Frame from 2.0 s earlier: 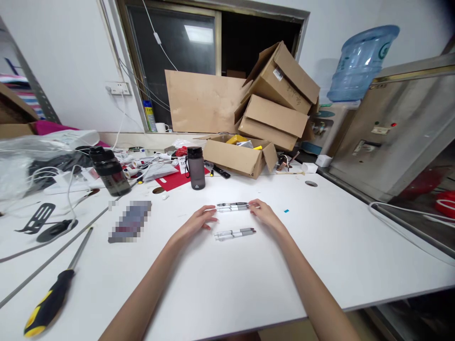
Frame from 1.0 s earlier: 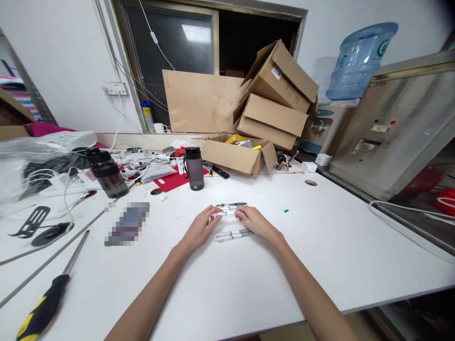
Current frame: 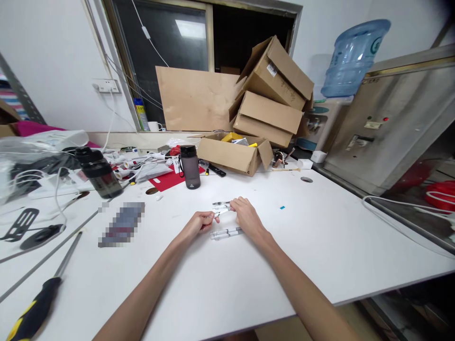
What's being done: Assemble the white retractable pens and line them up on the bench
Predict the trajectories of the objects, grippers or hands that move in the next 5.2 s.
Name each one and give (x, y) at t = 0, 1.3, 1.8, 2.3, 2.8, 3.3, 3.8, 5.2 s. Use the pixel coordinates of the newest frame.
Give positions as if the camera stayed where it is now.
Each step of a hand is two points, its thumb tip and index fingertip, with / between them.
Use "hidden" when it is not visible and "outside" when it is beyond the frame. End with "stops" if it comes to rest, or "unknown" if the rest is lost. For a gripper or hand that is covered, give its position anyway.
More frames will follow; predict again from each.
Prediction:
right hand: (240, 210)/(230, 214) (235, 209)/(233, 212) (234, 209)/(233, 214) (233, 210)/(231, 211) (233, 209)/(230, 206) (238, 205)/(237, 200) (248, 198)/(247, 197) (243, 200)/(242, 201)

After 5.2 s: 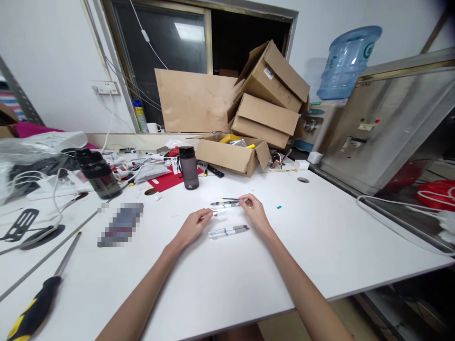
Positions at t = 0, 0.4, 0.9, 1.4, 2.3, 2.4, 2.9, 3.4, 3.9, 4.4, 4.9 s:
left hand: (213, 213)/(217, 218) (212, 213)/(216, 216) (212, 213)/(216, 215) (212, 213)/(216, 217) (211, 211)/(215, 212) (210, 210)/(213, 210) (205, 208)/(208, 206) (210, 211)/(214, 210) (215, 214)/(220, 212) (213, 211)/(218, 211) (211, 210)/(216, 211)
right hand: (240, 200)/(239, 201) (239, 201)/(238, 201) (242, 195)/(240, 205) (247, 191)/(244, 207) (241, 197)/(242, 204) (240, 198)/(241, 204) (241, 200)/(241, 203) (238, 204)/(238, 205) (234, 205)/(237, 215) (242, 196)/(234, 207) (246, 197)/(245, 195)

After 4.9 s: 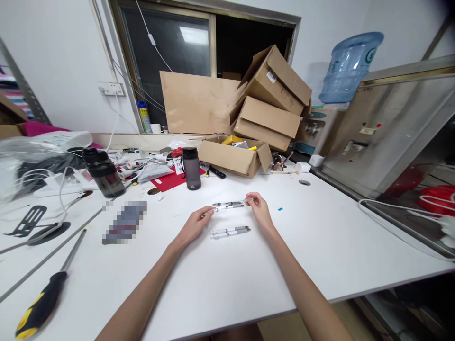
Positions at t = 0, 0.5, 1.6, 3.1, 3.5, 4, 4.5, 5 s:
white retractable pen with grey grip: (223, 207) (224, 208) (225, 211) (224, 211) (215, 209) (219, 216) (240, 211) (243, 211)
left hand: (214, 211)/(218, 212) (216, 212)/(220, 213) (218, 214)/(222, 216) (218, 214)/(220, 221) (213, 205)/(215, 208) (221, 213)/(225, 214) (213, 210)/(217, 210) (211, 212)/(215, 213)
right hand: (248, 198)/(247, 196) (242, 201)/(240, 201) (239, 206)/(234, 204) (237, 205)/(232, 206) (223, 219)/(218, 216) (227, 206)/(221, 210) (250, 195)/(252, 198) (259, 193)/(260, 201)

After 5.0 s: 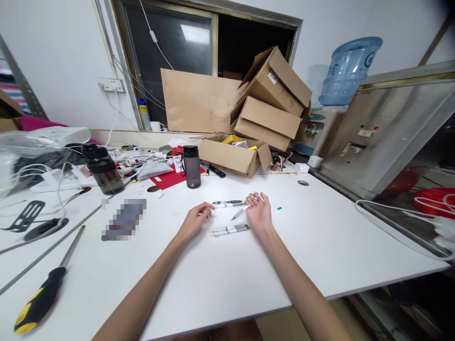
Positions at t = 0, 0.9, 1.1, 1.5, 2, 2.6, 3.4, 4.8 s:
white retractable pen with grey grip: (242, 209) (247, 206) (246, 207) (248, 205) (228, 203) (223, 203) (228, 224) (228, 224)
left hand: (211, 209)/(215, 211) (212, 211)/(216, 213) (212, 211)/(216, 214) (212, 211)/(216, 214) (218, 211)/(220, 207) (213, 204)/(211, 203) (214, 226)/(216, 227) (213, 206)/(212, 204)
right hand: (259, 192)/(260, 200) (266, 190)/(265, 199) (265, 191)/(266, 199) (268, 189)/(268, 199) (236, 202)/(237, 201) (236, 202)/(234, 206) (237, 221)/(235, 223) (244, 208)/(241, 202)

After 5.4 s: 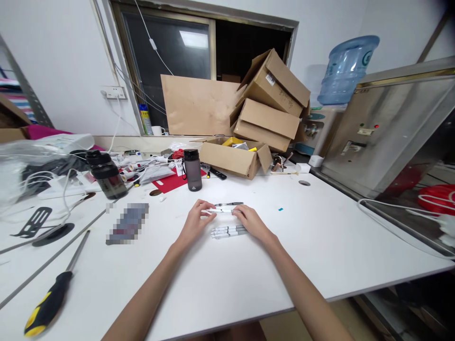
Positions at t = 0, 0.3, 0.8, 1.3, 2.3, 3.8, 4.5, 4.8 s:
left hand: (217, 213)/(216, 210) (217, 214)/(219, 216) (213, 211)/(214, 220) (214, 210)/(214, 219) (216, 210)/(216, 223) (216, 209)/(217, 218) (213, 209)/(213, 220) (213, 211)/(213, 222)
right hand: (235, 211)/(233, 217) (238, 211)/(238, 220) (234, 212)/(232, 212) (233, 213)/(230, 211) (237, 209)/(234, 205) (239, 203)/(239, 213) (248, 197)/(247, 205) (243, 201)/(244, 205)

